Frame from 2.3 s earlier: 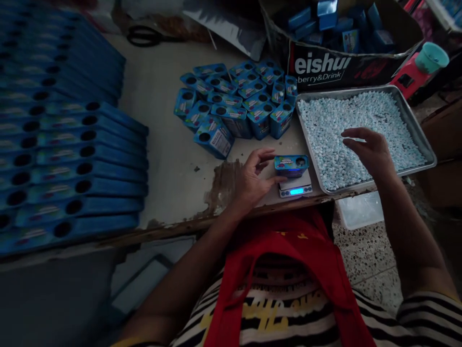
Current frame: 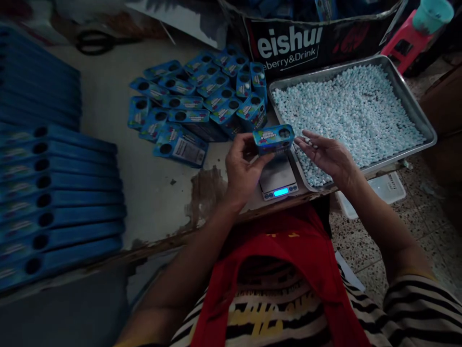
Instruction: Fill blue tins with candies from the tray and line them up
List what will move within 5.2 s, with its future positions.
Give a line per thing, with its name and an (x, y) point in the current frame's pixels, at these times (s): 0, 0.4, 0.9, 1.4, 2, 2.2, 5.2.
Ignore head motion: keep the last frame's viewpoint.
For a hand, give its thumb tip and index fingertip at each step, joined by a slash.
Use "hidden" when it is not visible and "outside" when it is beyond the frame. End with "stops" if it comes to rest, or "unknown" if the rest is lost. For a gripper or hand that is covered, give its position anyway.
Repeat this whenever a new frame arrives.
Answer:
blue candy tin: (274, 139) (282, 161) (58, 123) stops
left hand: (276, 153)/(261, 141) (273, 175)/(256, 157) (243, 176)/(229, 160) (249, 173)/(235, 155) (261, 174)/(250, 158) (269, 175)/(256, 154) (187, 183)/(199, 173)
right hand: (308, 139)/(307, 131) (299, 136)/(300, 136) (273, 157)/(278, 153) (280, 136)/(293, 138) (269, 155)/(281, 152) (269, 155)/(282, 153) unknown

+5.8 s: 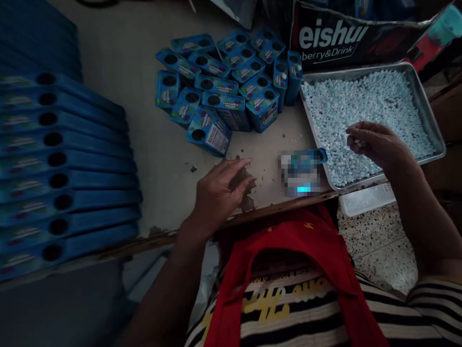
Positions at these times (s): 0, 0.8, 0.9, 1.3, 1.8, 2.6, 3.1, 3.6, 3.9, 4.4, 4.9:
blue candy tin: (307, 160) (315, 151) (324, 139) (336, 98) (330, 98) (301, 165) (304, 163) (304, 163) (304, 163) (305, 161) (335, 128)
left hand: (252, 177)/(253, 162) (308, 152)/(310, 142) (310, 138)/(318, 131) (324, 93)/(332, 95) (312, 101)/(322, 100) (300, 173)/(283, 158) (255, 183)/(240, 165) (256, 187)/(240, 167) (260, 184)/(243, 164) (301, 165)/(295, 152) (321, 126)/(330, 124)
right hand: (344, 133)/(351, 135) (343, 109)/(344, 111) (344, 97)/(342, 106) (341, 102)/(333, 108) (335, 101)/(329, 109) (337, 100)/(341, 106) (345, 127)/(348, 129) (343, 134)/(346, 138) (344, 131)/(346, 139) (338, 136)/(335, 132) (335, 131)/(332, 130)

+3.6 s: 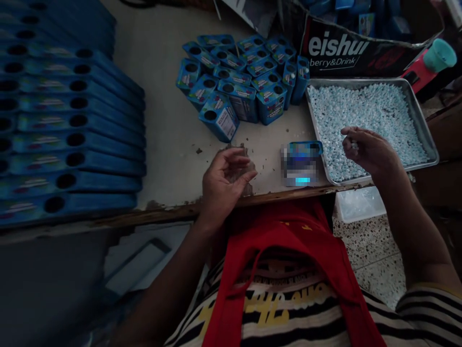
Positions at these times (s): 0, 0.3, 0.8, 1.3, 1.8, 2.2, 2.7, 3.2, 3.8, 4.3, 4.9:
blue candy tin: (304, 151) (304, 151) (304, 151) (334, 119) (303, 150) (304, 153) (304, 153) (304, 153) (342, 120) (311, 119) (300, 149)
left hand: (256, 173)/(243, 152) (259, 171)/(245, 150) (300, 158)/(296, 145) (321, 120)/(330, 119) (302, 160)/(288, 146) (287, 161)/(273, 142) (271, 156)/(266, 143) (293, 166)/(279, 144) (335, 128)/(342, 128) (304, 129)/(292, 114) (281, 163)/(265, 142)
right hand: (341, 127)/(344, 132) (342, 124)/(344, 133) (337, 130)/(335, 128) (335, 130)/(332, 128) (350, 119)/(346, 123) (332, 133)/(332, 136) (331, 148)/(332, 145) (335, 137)/(334, 136) (346, 126)/(340, 129) (339, 132)/(339, 126) (333, 135)/(336, 134)

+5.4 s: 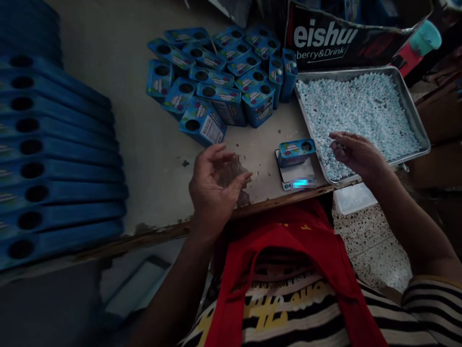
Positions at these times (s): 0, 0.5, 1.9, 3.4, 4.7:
blue candy tin: (296, 152) (296, 152) outside (51, 58) (51, 58)
blue candy tin: (258, 104) (258, 104) (258, 104) (258, 104) (321, 104)
right hand: (328, 137)/(333, 137) (321, 128)/(327, 136) (283, 100)/(276, 98) (347, 128)/(353, 127) (335, 96)/(330, 112)

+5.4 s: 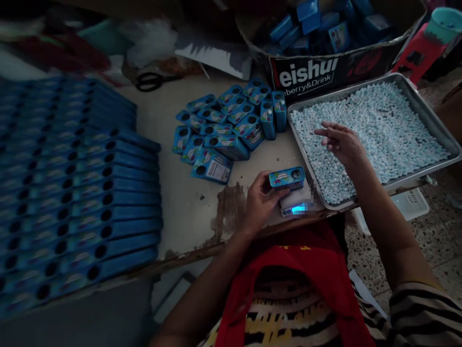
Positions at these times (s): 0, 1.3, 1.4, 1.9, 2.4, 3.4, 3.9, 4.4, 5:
blue candy tin: (287, 179) (288, 178) (288, 178) (298, 151) (318, 127) (310, 131) (300, 127) (285, 182) (286, 179)
left hand: (289, 188)/(277, 178) (270, 186)/(256, 168) (281, 188)/(264, 161) (294, 149)/(301, 143) (317, 126)/(324, 126) (308, 130)/(316, 130) (302, 129)/(296, 117) (291, 189)/(273, 175) (243, 205)/(223, 189)
right hand: (322, 130)/(324, 124) (326, 140)/(320, 136) (326, 140)/(320, 136) (310, 114)/(306, 139) (328, 121)/(322, 128) (326, 125)/(316, 131) (319, 132)/(314, 133) (311, 133)/(309, 137) (308, 138)/(311, 137)

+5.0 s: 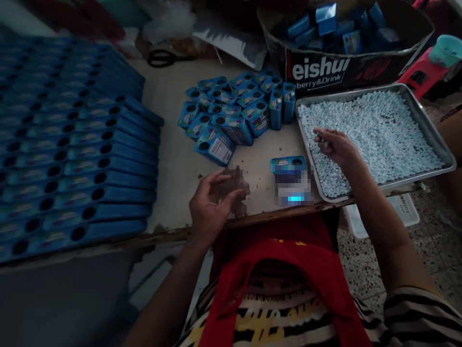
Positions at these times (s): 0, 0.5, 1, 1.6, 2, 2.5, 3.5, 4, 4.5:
blue candy tin: (288, 168) (288, 168) (288, 168) (298, 162) (299, 155) (299, 154) (118, 77) (122, 89) (122, 89)
blue candy tin: (214, 146) (214, 146) (214, 146) (214, 146) (214, 146) (214, 146) (214, 146) (214, 146) (247, 159)
left hand: (241, 189)/(224, 170) (250, 187)/(242, 172) unknown
right hand: (313, 132)/(316, 131) (326, 127)/(329, 124) (318, 139)/(324, 141) (320, 138)/(319, 146) (315, 145)/(311, 152) (311, 149)/(310, 150) unknown

